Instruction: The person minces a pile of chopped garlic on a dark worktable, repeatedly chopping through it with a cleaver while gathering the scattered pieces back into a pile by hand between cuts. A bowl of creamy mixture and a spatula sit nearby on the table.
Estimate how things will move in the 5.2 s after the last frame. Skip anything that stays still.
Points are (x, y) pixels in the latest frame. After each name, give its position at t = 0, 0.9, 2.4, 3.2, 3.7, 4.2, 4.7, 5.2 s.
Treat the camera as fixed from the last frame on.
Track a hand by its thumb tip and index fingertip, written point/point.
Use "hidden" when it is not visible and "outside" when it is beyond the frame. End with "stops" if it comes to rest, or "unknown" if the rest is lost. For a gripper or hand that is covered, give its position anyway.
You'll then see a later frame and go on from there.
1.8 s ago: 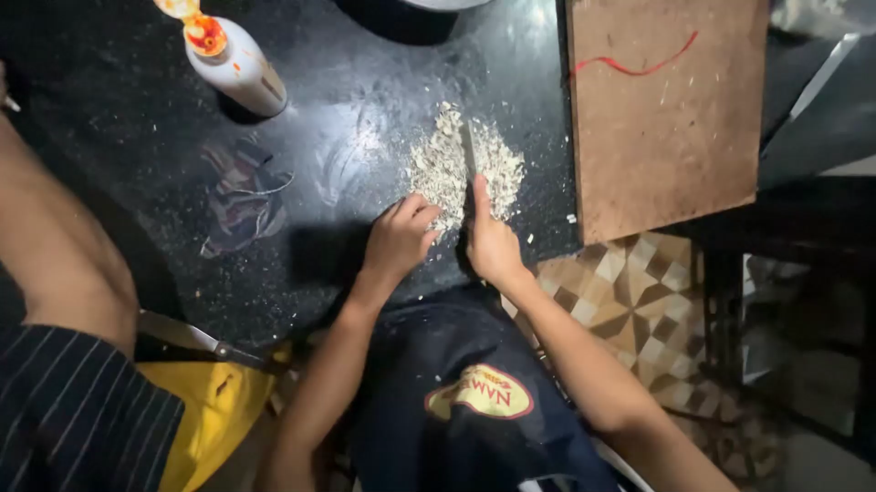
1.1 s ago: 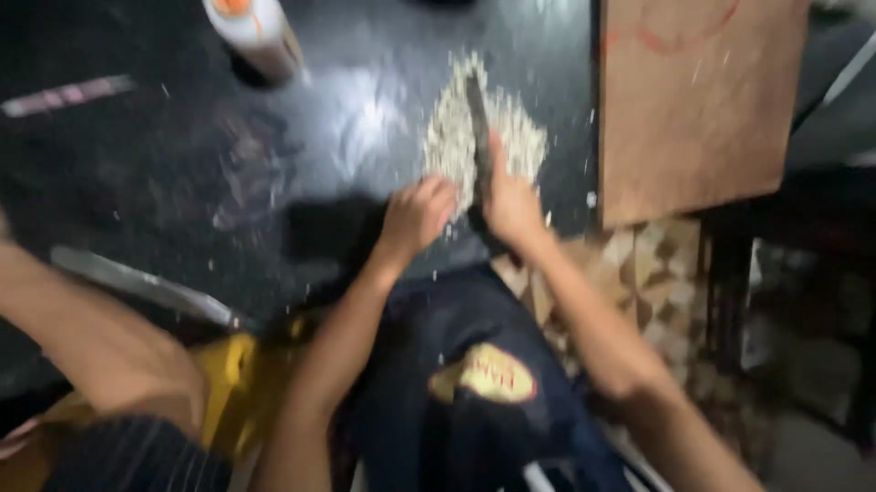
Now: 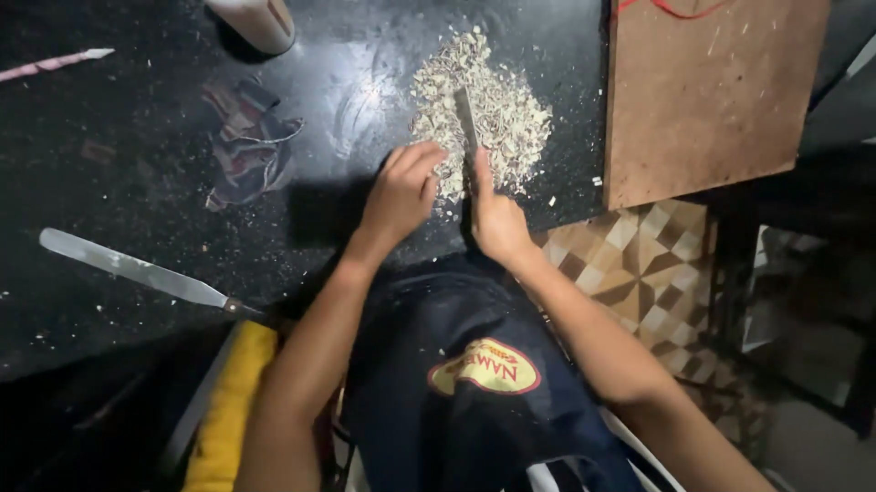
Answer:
steel cleaver: (468, 133) (458, 134) (525, 117) (518, 126) (511, 129) (495, 129) (482, 122) (479, 121)
left hand: (431, 173)/(443, 150) (439, 193)/(444, 184) (560, 53)/(557, 18) (553, 73)/(548, 54) (550, 70)/(528, 67) (541, 72)/(528, 53) (527, 75)/(518, 61) (517, 81)/(511, 59)
right hand: (483, 208)/(492, 144) (477, 209)/(483, 149) (550, 171)/(538, 102) (533, 181)/(528, 126) (526, 174)/(521, 116) (506, 185)/(505, 120) (498, 175)/(497, 118) (485, 181)/(494, 119)

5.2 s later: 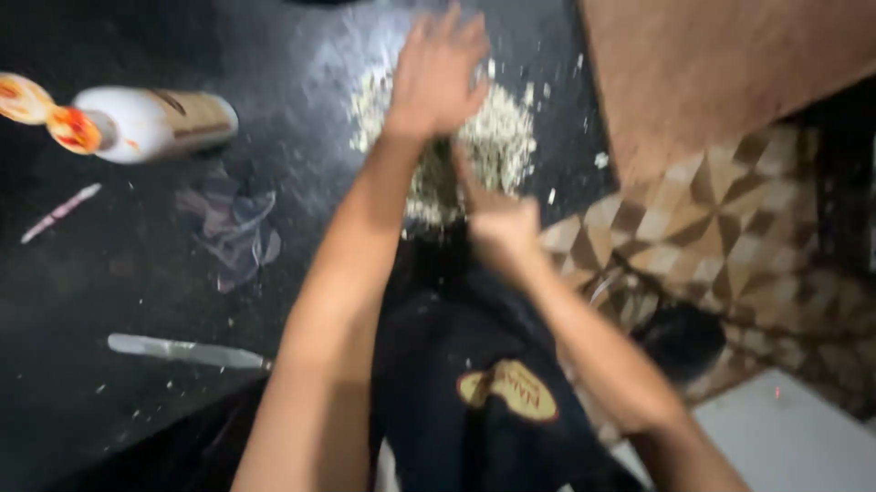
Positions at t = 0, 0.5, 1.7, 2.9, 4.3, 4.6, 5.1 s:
steel cleaver: (452, 146) (438, 164) (416, 173) (523, 144) (478, 164) (536, 184) (572, 192)
pile of chopped garlic: (449, 144) (449, 144) (449, 144) (481, 165) (455, 188) (454, 183) (438, 172)
left hand: (489, 77)/(479, 49) (457, 78)/(451, 31) (416, 89)/(388, 42) (487, 213)/(493, 159) (440, 178)/(422, 130) (483, 244)/(459, 185) (541, 148)/(532, 113)
right hand: (480, 202)/(464, 144) (470, 222)/(448, 168) (456, 241)/(431, 193) (534, 208)/(553, 162) (516, 231)/(507, 180) (545, 239)/(561, 198) (563, 239)/(594, 201)

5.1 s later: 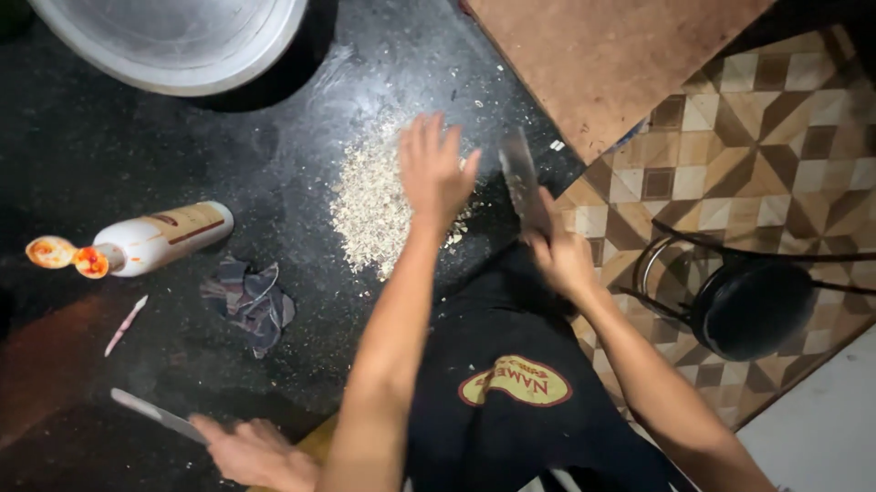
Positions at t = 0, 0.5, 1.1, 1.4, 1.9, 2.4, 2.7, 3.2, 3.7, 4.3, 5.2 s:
steel cleaver: (524, 184) (530, 180) (540, 176) (542, 179) (534, 149) (505, 111) (488, 106) (462, 127) (435, 136) (444, 160) (451, 148)
pile of chopped garlic: (390, 201) (402, 190) (389, 181) (389, 175) (392, 182) (396, 177) (398, 176) (385, 190) stops
left hand: (478, 154)/(456, 126) (417, 271)/(345, 238) (485, 162)/(448, 118) (471, 226)/(440, 176) (476, 155)/(427, 100) (458, 144)/(437, 104) (436, 155)/(435, 115) (429, 66)/(425, 40) (413, 72)/(394, 22) (417, 69)/(400, 45) (422, 70)/(410, 48)
right hand: (531, 232)/(547, 187) (539, 228)/(552, 180) (549, 226)/(566, 177) (551, 228)/(568, 179) (544, 200)/(557, 152) (528, 167)/(526, 117) (520, 164)/(512, 112) (500, 175)/(472, 131) (476, 181)/(448, 137) (483, 192)/(449, 137) (511, 190)/(460, 141)

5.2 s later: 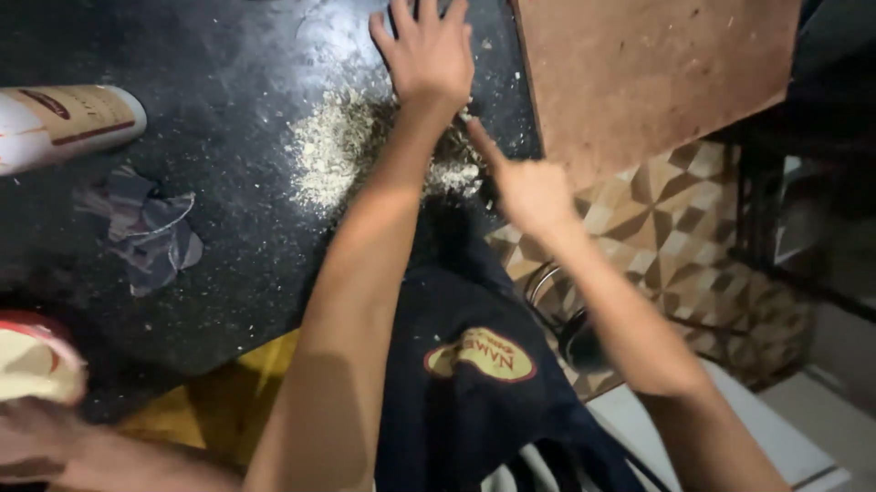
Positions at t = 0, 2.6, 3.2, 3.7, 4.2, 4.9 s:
steel cleaver: (461, 123) hidden (442, 117) (444, 102) (428, 107) (410, 124)
right hand: (506, 186)/(476, 121) (430, 218)/(413, 195) (472, 188)/(459, 120) (468, 173)/(456, 114) (458, 169)/(438, 107) (446, 177)/(422, 109)

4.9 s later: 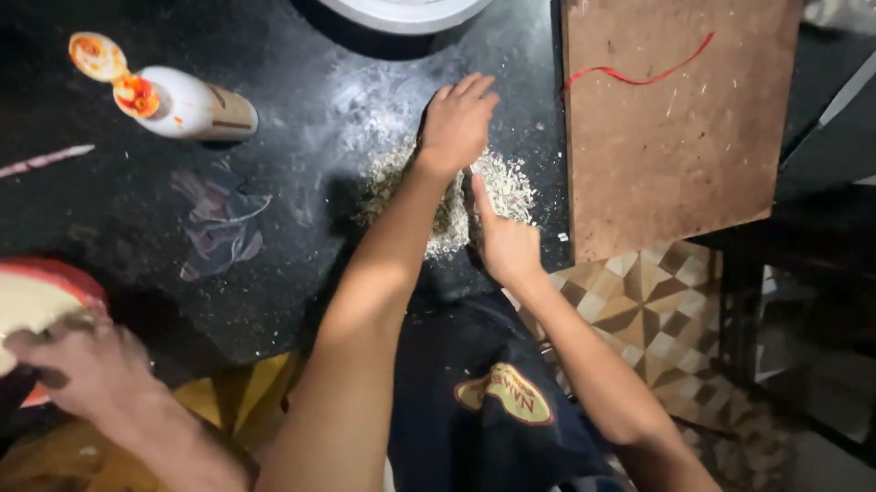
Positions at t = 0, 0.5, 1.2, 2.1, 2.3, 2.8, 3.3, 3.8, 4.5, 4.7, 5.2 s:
steel cleaver: (468, 180) (464, 172) (464, 160) (452, 164) (459, 169) (467, 168) (470, 160) (449, 164) (446, 168) stops
left hand: (484, 110)/(496, 94) (479, 112)/(490, 97) (475, 94)/(482, 79) (464, 109)/(469, 77) (470, 113)/(472, 80) (471, 106)/(458, 75) (462, 106)/(454, 71) (451, 110)/(442, 76) (451, 110)/(442, 90) (453, 111)/(445, 92) (463, 105)/(444, 76)
right hand: (490, 231)/(483, 170) (484, 221)/(478, 167) (485, 196)/(469, 144) (504, 209)/(464, 161) (509, 211)/(475, 167) (518, 206)/(480, 164) (519, 202)/(481, 159) (500, 206)/(466, 165) (490, 215)/(458, 170) stops

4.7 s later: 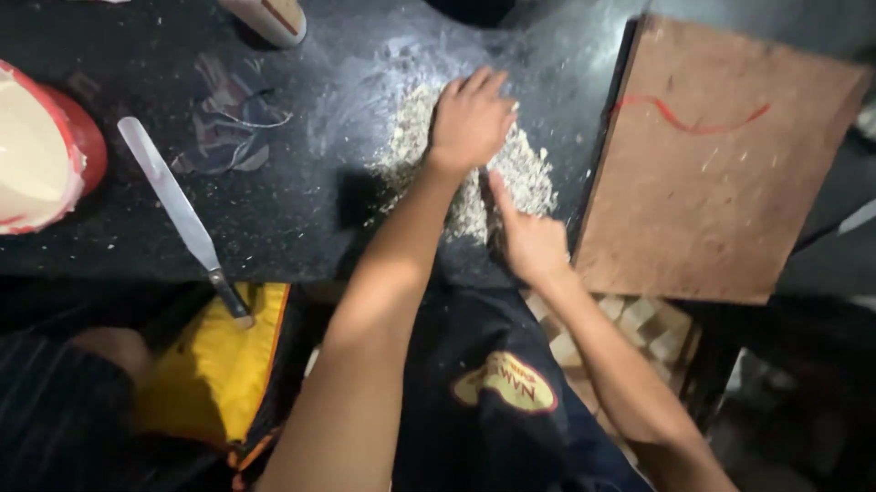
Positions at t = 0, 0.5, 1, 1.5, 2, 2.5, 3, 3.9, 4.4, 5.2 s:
steel cleaver: (485, 178) (485, 177) (480, 166) (472, 158) (452, 156) (566, 213) (579, 165) (554, 224) (593, 228) (572, 198)
pile of chopped garlic: (468, 175) (468, 175) (468, 175) (468, 175) (468, 175) (496, 186) (481, 193) (479, 179) (483, 188) (494, 183)
left hand: (512, 119)/(509, 101) (521, 117)/(512, 87) (522, 111)/(514, 91) (512, 107)/(509, 93) (500, 89)/(502, 60) (503, 159)/(499, 106) (437, 244)/(416, 154) (569, 174)/(564, 151) (538, 257)/(565, 227) (562, 238)/(570, 169)
right hand: (513, 228)/(500, 174) (509, 232)/(499, 173) (490, 227)/(496, 162) (477, 222)/(486, 159) (454, 206)/(473, 148) (538, 251)/(579, 229) (568, 216)/(607, 183) (535, 267)/(575, 240) (574, 268)/(614, 242) (559, 248)/(597, 212)

